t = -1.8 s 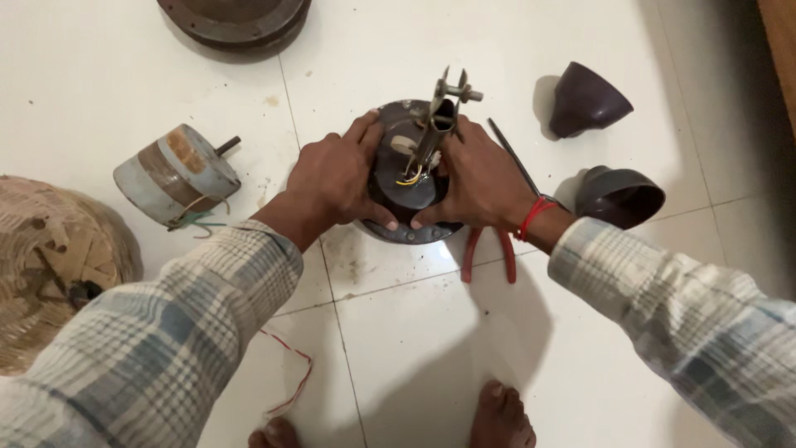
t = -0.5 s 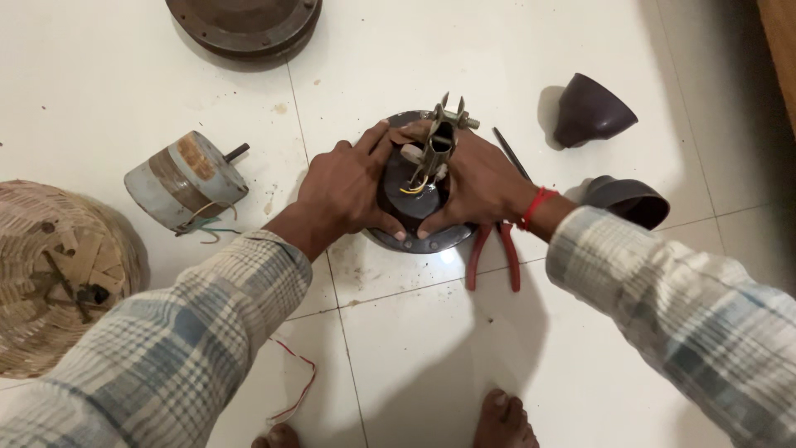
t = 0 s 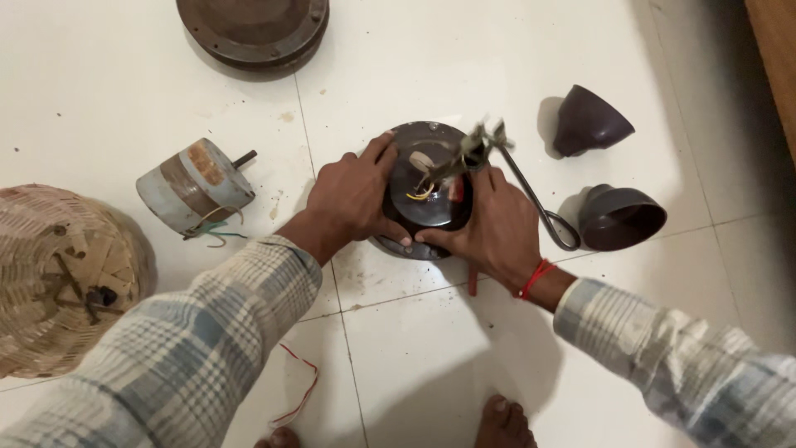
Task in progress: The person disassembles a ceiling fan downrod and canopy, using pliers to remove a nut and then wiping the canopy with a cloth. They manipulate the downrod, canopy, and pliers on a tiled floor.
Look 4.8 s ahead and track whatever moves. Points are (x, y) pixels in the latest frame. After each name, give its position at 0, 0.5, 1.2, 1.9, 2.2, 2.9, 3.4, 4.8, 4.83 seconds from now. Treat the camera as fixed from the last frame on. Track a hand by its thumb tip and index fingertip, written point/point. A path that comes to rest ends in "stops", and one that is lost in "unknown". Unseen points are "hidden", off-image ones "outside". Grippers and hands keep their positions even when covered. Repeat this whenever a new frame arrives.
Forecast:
brown piece of sandpaper: (407, 143) (416, 142) (413, 144) (410, 145) hidden hidden hidden (450, 148) (444, 146)
left hand: (403, 252)/(390, 146) (387, 240)/(402, 147) (384, 240)/(404, 148) (393, 243)/(409, 144) (393, 248)/(403, 147) (402, 249)/(406, 151) (393, 240)/(414, 152) (401, 232)/(401, 155) (403, 232)/(406, 152)
right hand: (423, 246)/(473, 184) (411, 242)/(418, 140) (416, 249)/(418, 145) (426, 250)/(411, 145) (427, 251)/(474, 166) (438, 250)/(481, 192) (420, 251)/(426, 142) (457, 248)/(444, 146) (461, 246)/(441, 145)

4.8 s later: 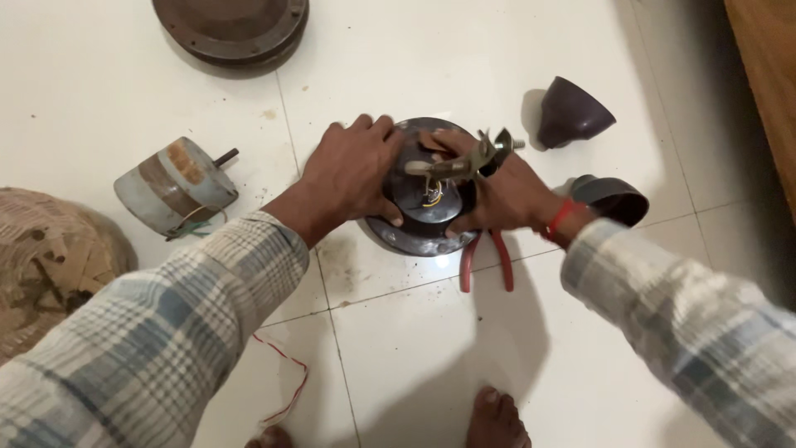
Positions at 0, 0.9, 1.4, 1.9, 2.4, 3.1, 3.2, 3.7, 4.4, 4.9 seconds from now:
brown piece of sandpaper: (429, 141) (419, 137) (431, 137) (433, 141) (429, 138) (424, 135) (423, 134) (419, 135) (413, 135) (426, 136)
left hand: (391, 229)/(392, 148) (398, 247)/(395, 137) (406, 247)/(387, 141) (402, 251)/(386, 143) (418, 241)/(368, 169) (394, 242)/(371, 135) (390, 242)/(377, 129) (389, 240)/(376, 129) (383, 241)/(381, 131) (383, 236)/(380, 135)
right hand: (449, 241)/(426, 140) (439, 240)/(422, 129) (439, 241)/(421, 140) (444, 241)/(435, 147) (446, 236)/(450, 135) (444, 233)/(445, 149) (438, 235)/(420, 131) (439, 233)/(419, 131) (437, 235)/(413, 146) (435, 238)/(417, 134)

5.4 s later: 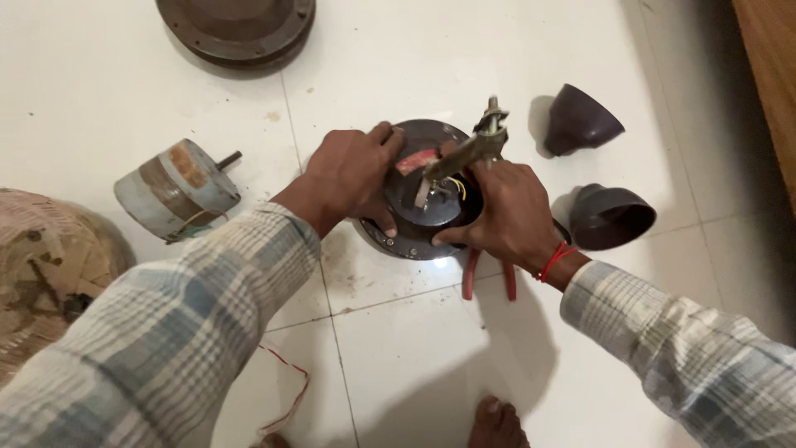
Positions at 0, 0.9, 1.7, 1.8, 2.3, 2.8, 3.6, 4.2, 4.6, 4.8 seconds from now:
brown piece of sandpaper: (448, 149) hidden (417, 135) (410, 135) (421, 134) (445, 149) (455, 178) (435, 179) (438, 179) hidden
left hand: (383, 238)/(394, 136) (388, 246)/(384, 130) (380, 234)/(369, 142) (382, 240)/(378, 136) (384, 243)/(369, 139) (392, 241)/(357, 150) (389, 200)/(358, 164) (432, 173)/(425, 157) (445, 164)/(426, 144) (450, 160)/(411, 169)
right hand: (442, 248)/(445, 151) (447, 239)/(426, 140) (440, 239)/(417, 181) (444, 235)/(424, 175) (436, 239)/(423, 140) (438, 238)/(458, 152) (446, 214)/(461, 175) (446, 196)/(439, 175) (430, 181)/(436, 143) (444, 187)/(444, 154)

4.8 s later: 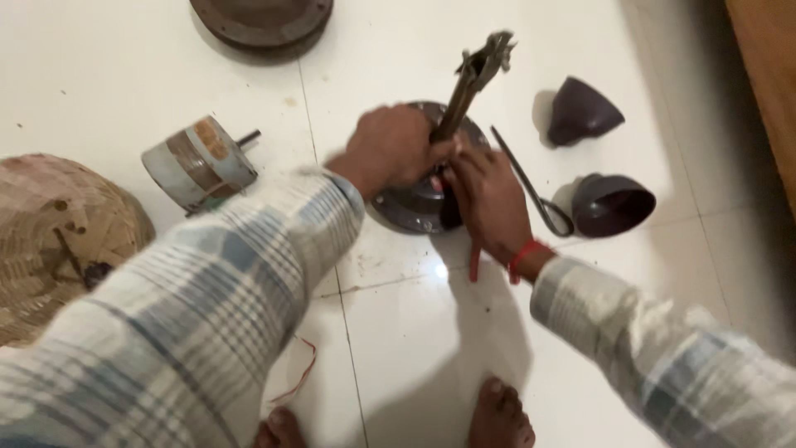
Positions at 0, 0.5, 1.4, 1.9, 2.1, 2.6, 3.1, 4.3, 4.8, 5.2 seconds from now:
brown piece of sandpaper: hidden hidden hidden (439, 170) (441, 166) (450, 161) (465, 144) (463, 139) (470, 138) (472, 137)
left hand: (457, 150)/(418, 160) (456, 145)/(421, 146) (450, 149)/(429, 147) (452, 149)/(425, 156) (455, 147)/(424, 152) (446, 149)/(428, 149) (438, 149)/(433, 145) (457, 149)/(435, 118) (441, 143)/(443, 132) (451, 148)/(430, 143)
right hand: (450, 177)/(451, 146) (445, 172)/(441, 148) (449, 170)/(457, 130) (444, 184)/(454, 142) (443, 182)/(449, 144) (441, 172)/(457, 132) (483, 143)/(490, 143) (466, 139)/(467, 128) (465, 145)/(468, 150) (469, 137)/(467, 149)

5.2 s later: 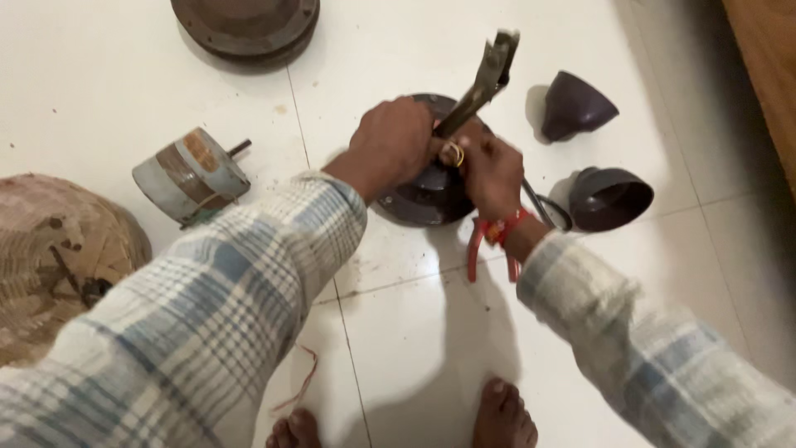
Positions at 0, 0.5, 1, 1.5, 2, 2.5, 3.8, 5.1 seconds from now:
brown piece of sandpaper: (466, 136) (462, 136) (460, 130) (445, 164) (445, 171) (442, 174) (452, 172) (455, 160)
left hand: (445, 148)/(424, 144) (450, 147)/(424, 139) (445, 146)/(421, 141) (449, 151)/(416, 144) (451, 148)/(415, 138) (456, 140)/(427, 138) (456, 147)/(442, 129) (465, 125)/(440, 113)
right hand: (463, 136)/(462, 147) (457, 138)/(460, 161) (456, 143)/(460, 163) (450, 148)/(460, 167) (449, 153)/(454, 169) (449, 169)/(454, 183) (452, 156)/(464, 180) (472, 149)/(475, 162)

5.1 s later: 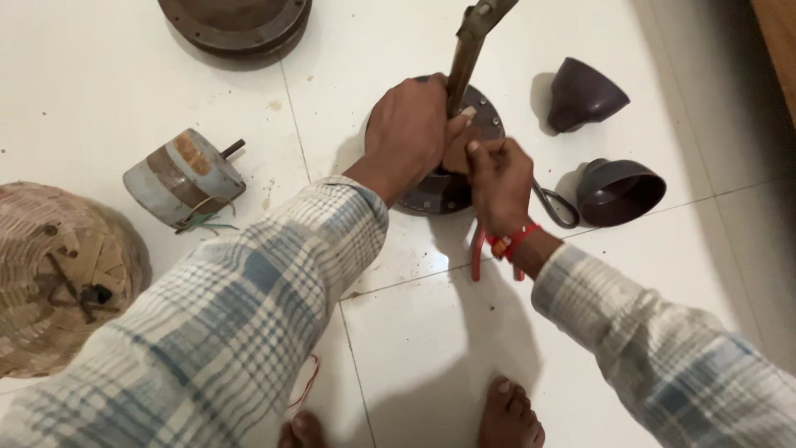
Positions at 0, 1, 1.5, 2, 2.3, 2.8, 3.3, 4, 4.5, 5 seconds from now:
dark ceiling fan motor with downrod: (438, 148) (435, 148) (435, 146) (434, 144) (438, 140) (441, 133) (442, 130) (441, 129) (436, 130) (424, 154)
brown piece of sandpaper: (458, 153) (461, 146) (454, 153) (447, 160) (453, 150) (458, 133) (457, 144) (458, 136) (478, 136) (507, 148)
left hand: (468, 117)/(442, 105) (468, 125)/(429, 112) (448, 145)/(448, 121) (461, 129)/(442, 90) (459, 124)/(438, 86) (450, 120)/(419, 114) (457, 123)/(424, 112) (457, 116)/(425, 107) (450, 125)/(418, 103) (405, 149)/(406, 125)
right hand: (475, 141)/(479, 155) (477, 133)/(479, 150) (476, 135)/(480, 147) (457, 146)/(461, 156) (468, 135)/(470, 148) (475, 115)/(483, 126) (473, 125)/(477, 139) (478, 122)/(483, 137) (488, 124)/(494, 138) (519, 136)/(522, 148)

